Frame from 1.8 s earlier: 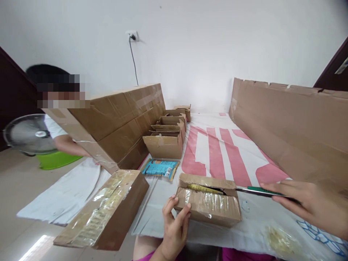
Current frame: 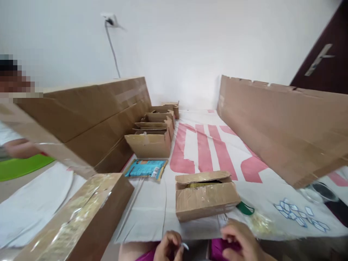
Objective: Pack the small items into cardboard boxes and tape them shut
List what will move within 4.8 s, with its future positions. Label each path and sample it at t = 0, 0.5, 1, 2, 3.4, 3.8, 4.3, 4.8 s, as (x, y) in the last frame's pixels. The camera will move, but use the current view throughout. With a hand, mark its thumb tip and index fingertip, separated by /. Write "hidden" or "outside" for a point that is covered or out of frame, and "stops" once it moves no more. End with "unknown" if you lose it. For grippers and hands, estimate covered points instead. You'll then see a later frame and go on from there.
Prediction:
small cardboard box with yellow packet inside: (206, 196) (206, 196) (206, 196) (205, 197) (207, 210) (207, 220) (210, 223) (214, 223)
small blue-edged white label: (185, 246) (255, 207) hidden hidden hidden hidden hidden hidden
right hand: (225, 251)/(223, 234) (261, 209)/(258, 212) (270, 201)/(270, 195) (221, 210)/(224, 201) (265, 222)/(260, 214) (235, 188)/(227, 184) (213, 190)/(212, 194) (218, 186)/(219, 193)

